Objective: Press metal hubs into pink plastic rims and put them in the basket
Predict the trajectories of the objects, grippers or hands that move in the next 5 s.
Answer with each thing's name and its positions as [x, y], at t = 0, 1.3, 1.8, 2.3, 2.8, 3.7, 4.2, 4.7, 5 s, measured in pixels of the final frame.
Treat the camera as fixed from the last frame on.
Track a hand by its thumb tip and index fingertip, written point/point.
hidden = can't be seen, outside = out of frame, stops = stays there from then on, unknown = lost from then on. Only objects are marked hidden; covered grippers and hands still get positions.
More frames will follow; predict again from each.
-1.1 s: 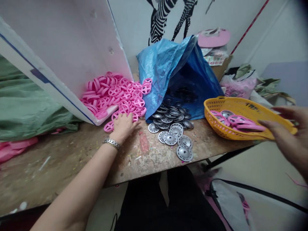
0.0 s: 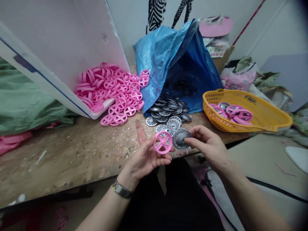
pink plastic rim: [163, 142] [173, 145] [176, 148] [181, 147] [235, 117] hidden hidden hidden hidden
round metal hub: [181, 139] [174, 151] [176, 152] [181, 152] [234, 119] hidden hidden hidden hidden
pink plastic rim: hidden hidden hidden hidden hidden hidden [128, 118] [147, 136] [152, 139]
round metal hub: [182, 134] [182, 134] [182, 134] [182, 134] [182, 134] [184, 135] [178, 138] [172, 137] [164, 142]
left hand: [157, 135]/[167, 141] [173, 148]/[175, 146] [175, 156]/[176, 147] [179, 155]/[182, 142] [140, 127]/[141, 121] [136, 116]/[131, 111] [134, 120]/[133, 120] [152, 139]/[150, 132] [157, 143]/[156, 134]
right hand: [182, 139]/[187, 137] [175, 149]/[173, 145] [178, 150]/[177, 149] [178, 149]/[177, 149] unknown

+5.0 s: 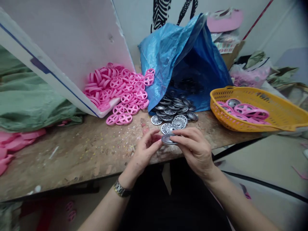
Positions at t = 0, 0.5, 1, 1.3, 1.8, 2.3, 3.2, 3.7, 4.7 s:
pink plastic rim: [157, 137] [165, 146] [168, 149] [173, 145] [177, 145] [179, 147] [189, 137] hidden hidden
round metal hub: [169, 139] [170, 144] [170, 148] [173, 148] [177, 151] [179, 154] [188, 140] hidden hidden
left hand: [162, 141]/[161, 132] [163, 138]/[168, 138] [169, 143]/[172, 143] [171, 144]/[174, 142] [175, 150]/[178, 147] [179, 152]/[181, 147] [177, 151]/[174, 132] [141, 134]/[143, 129] [131, 121]/[121, 111]
right hand: [177, 140]/[167, 139] [184, 147]/[171, 146] [176, 156]/[169, 145] [177, 150]/[173, 138] [179, 150]/[176, 146] [181, 147]/[178, 148] [191, 142]/[187, 133] [248, 111]/[250, 97] [177, 132]/[174, 127]

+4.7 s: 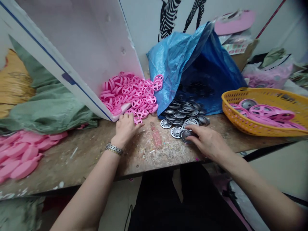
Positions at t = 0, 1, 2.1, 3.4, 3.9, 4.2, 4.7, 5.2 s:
pink plastic rim: hidden [176, 155] [184, 149] hidden hidden hidden hidden hidden
round metal hub: [186, 134] [179, 147] [185, 156] hidden hidden hidden hidden hidden
round metal hub: [177, 132] [177, 132] [177, 132] [177, 132] [181, 132] [183, 137] [186, 141] [185, 145]
left hand: [142, 124]/[133, 115] [179, 155]/[182, 134] [181, 150]/[184, 152] [167, 141]/[169, 135] [179, 137]/[177, 137] [177, 138]/[178, 140] [142, 125]/[140, 122] [141, 129]/[142, 130]
right hand: [188, 136]/[185, 130] [178, 144]/[182, 140] [184, 152]/[186, 152] unknown

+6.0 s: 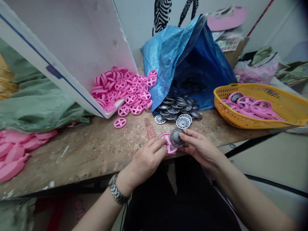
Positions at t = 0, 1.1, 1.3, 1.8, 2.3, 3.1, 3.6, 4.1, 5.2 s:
pink plastic rim: [168, 144] [175, 142] [176, 143] [178, 145] [178, 146] [190, 159] hidden hidden hidden
round metal hub: [178, 137] [178, 145] [177, 146] [179, 150] [178, 148] [189, 159] hidden hidden hidden
pink plastic rim: [120, 123] [120, 123] [120, 123] [120, 123] [120, 123] [120, 123] [120, 123] [114, 126] [139, 133]
round metal hub: [183, 122] [183, 122] [183, 122] [183, 122] [183, 122] [183, 122] [183, 122] [181, 123] [171, 132]
left hand: [165, 153]/[169, 154] [172, 142]/[170, 145] [175, 146]/[175, 142] [177, 147]/[180, 142] [177, 152]/[176, 140] [184, 158]/[183, 139] [147, 144]/[149, 137] [125, 134]/[121, 128] [137, 127]/[140, 129]
right hand: [179, 134]/[177, 135] [177, 142]/[177, 137] [177, 142]/[177, 139] [177, 145]/[181, 144] [180, 146]/[181, 142] [187, 159]/[185, 155] [259, 100]/[263, 89] [181, 126]/[183, 118] [176, 131]/[181, 134]

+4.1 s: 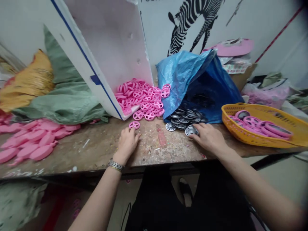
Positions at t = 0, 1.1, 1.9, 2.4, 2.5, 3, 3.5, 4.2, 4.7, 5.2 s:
pink plastic rim: [134, 125] [158, 132] [182, 147] [186, 149] [185, 149] [184, 149] [225, 126] [264, 125] stops
round metal hub: [191, 132] [183, 135] [182, 151] [186, 155] [185, 155] [184, 151] [224, 128] [264, 123] stops
round metal hub: hidden [194, 129] [194, 129] [194, 129] [194, 129] [194, 129] [194, 129] [193, 128] [190, 128] [186, 135]
left hand: [139, 134]/[135, 129] [154, 128]/[155, 131] [183, 147]/[184, 146] [183, 150]/[186, 153] [183, 149]/[186, 152] [183, 156]/[184, 143] [184, 152]/[185, 143] [175, 148]/[178, 146] [154, 123]/[152, 119] [155, 118]/[151, 111]
right hand: [190, 133]/[192, 127] [187, 134]/[191, 139] [184, 150]/[184, 145] [187, 151]/[187, 153] [187, 151]/[187, 153] [186, 153]/[185, 149] [225, 130]/[225, 125] [200, 132]/[192, 127] [195, 130]/[191, 131] [190, 136]/[189, 138]

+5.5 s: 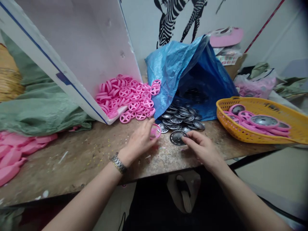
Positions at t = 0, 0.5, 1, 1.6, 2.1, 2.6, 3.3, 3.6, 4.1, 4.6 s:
pink plastic rim: [154, 132] [169, 155] [175, 153] [178, 155] [181, 156] [181, 159] [186, 152] [216, 136] hidden hidden
round metal hub: [179, 137] [173, 149] [175, 154] [178, 159] [182, 164] [182, 161] [187, 155] [216, 140] hidden hidden
left hand: [157, 136]/[156, 118] [173, 156]/[173, 135] [176, 155]/[175, 149] [178, 157]/[178, 154] [180, 159]/[181, 159] [182, 162]/[183, 154] [187, 161]/[185, 144] [193, 164]/[188, 141] [187, 164]/[192, 158] [186, 156]/[188, 150]
right hand: [182, 137]/[184, 142] [174, 146]/[178, 145] [177, 151]/[178, 145] [180, 155]/[178, 153] [183, 157]/[180, 156] [183, 155]/[181, 153] [188, 157]/[185, 150] [219, 141]/[215, 134] [213, 126]/[209, 117] [204, 126]/[200, 123]

